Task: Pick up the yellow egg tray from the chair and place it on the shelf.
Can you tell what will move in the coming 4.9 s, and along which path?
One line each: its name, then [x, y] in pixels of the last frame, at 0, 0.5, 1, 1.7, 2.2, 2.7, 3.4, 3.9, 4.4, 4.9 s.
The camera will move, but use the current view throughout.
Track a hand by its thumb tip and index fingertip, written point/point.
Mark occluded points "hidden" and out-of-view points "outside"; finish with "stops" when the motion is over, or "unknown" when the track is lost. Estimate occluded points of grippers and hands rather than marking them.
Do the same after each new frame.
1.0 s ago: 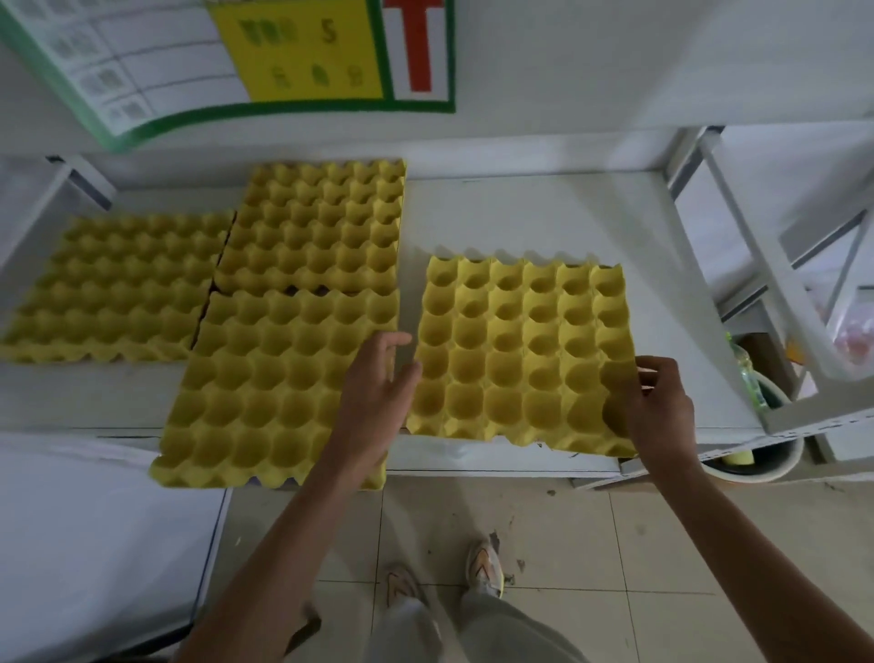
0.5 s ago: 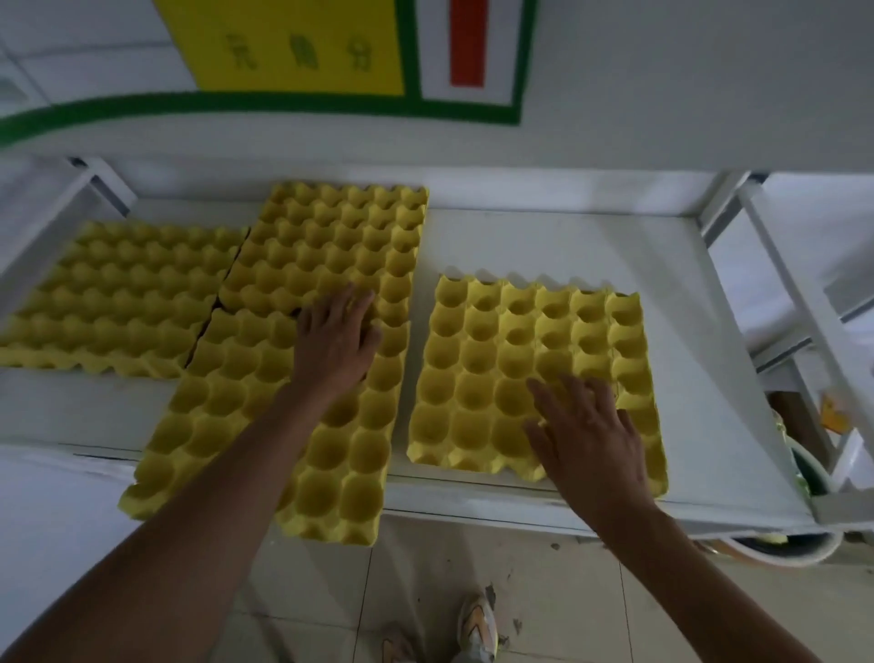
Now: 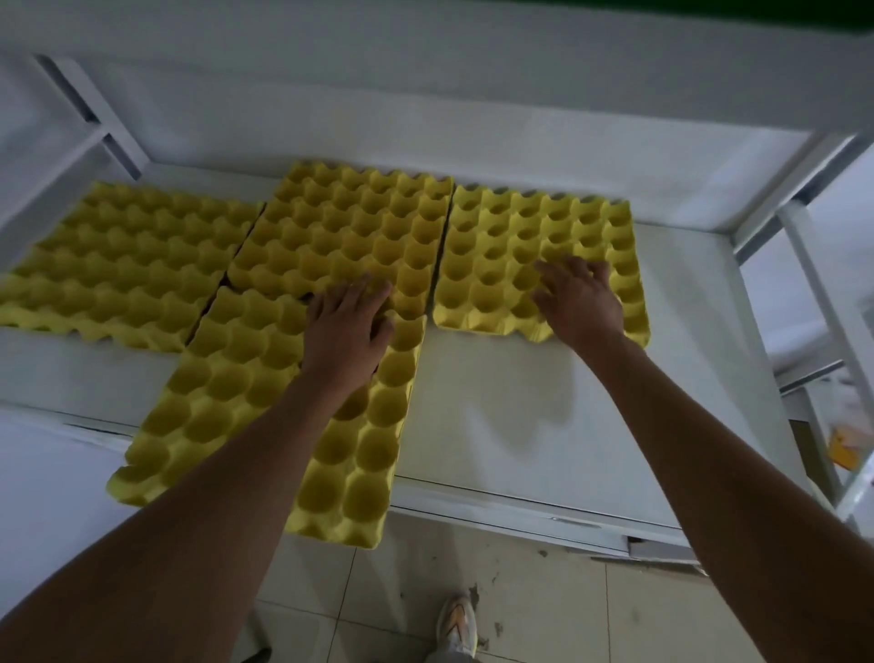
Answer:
yellow egg tray: [541, 261] [534, 259] [537, 279] stops
left hand: [389, 317]/[382, 285] [389, 316]/[383, 287] [373, 344]/[359, 306] outside outside outside outside outside outside outside
right hand: [535, 293]/[540, 264] [530, 291]/[535, 263] [448, 347]/[457, 299] outside outside outside outside outside outside outside

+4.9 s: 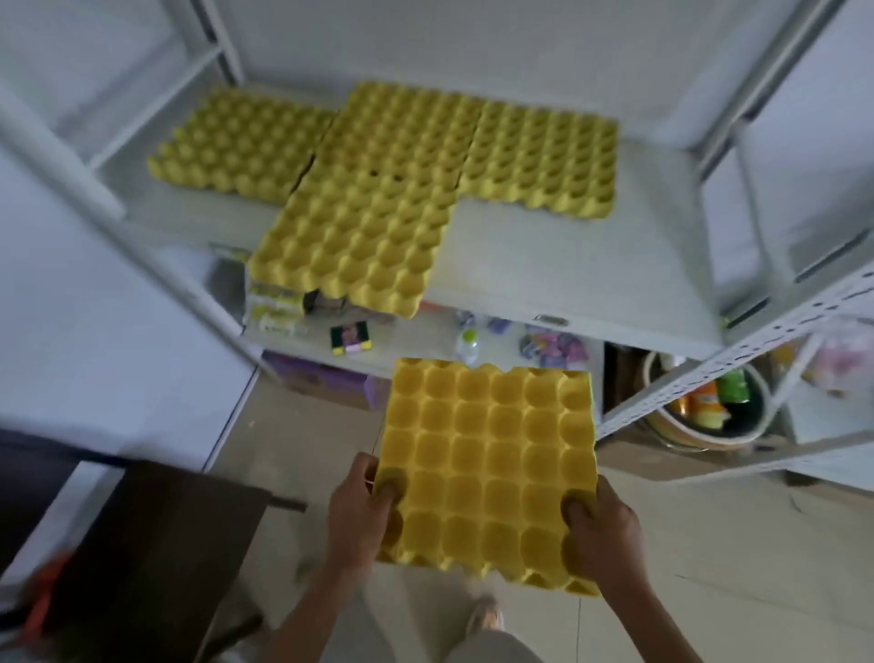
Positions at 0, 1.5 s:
yellow egg tray: [489, 469] [523, 270]
left hand: [393, 482]/[386, 474] [402, 251]/[402, 231]
right hand: [575, 505]/[574, 493] [595, 287]/[613, 282]

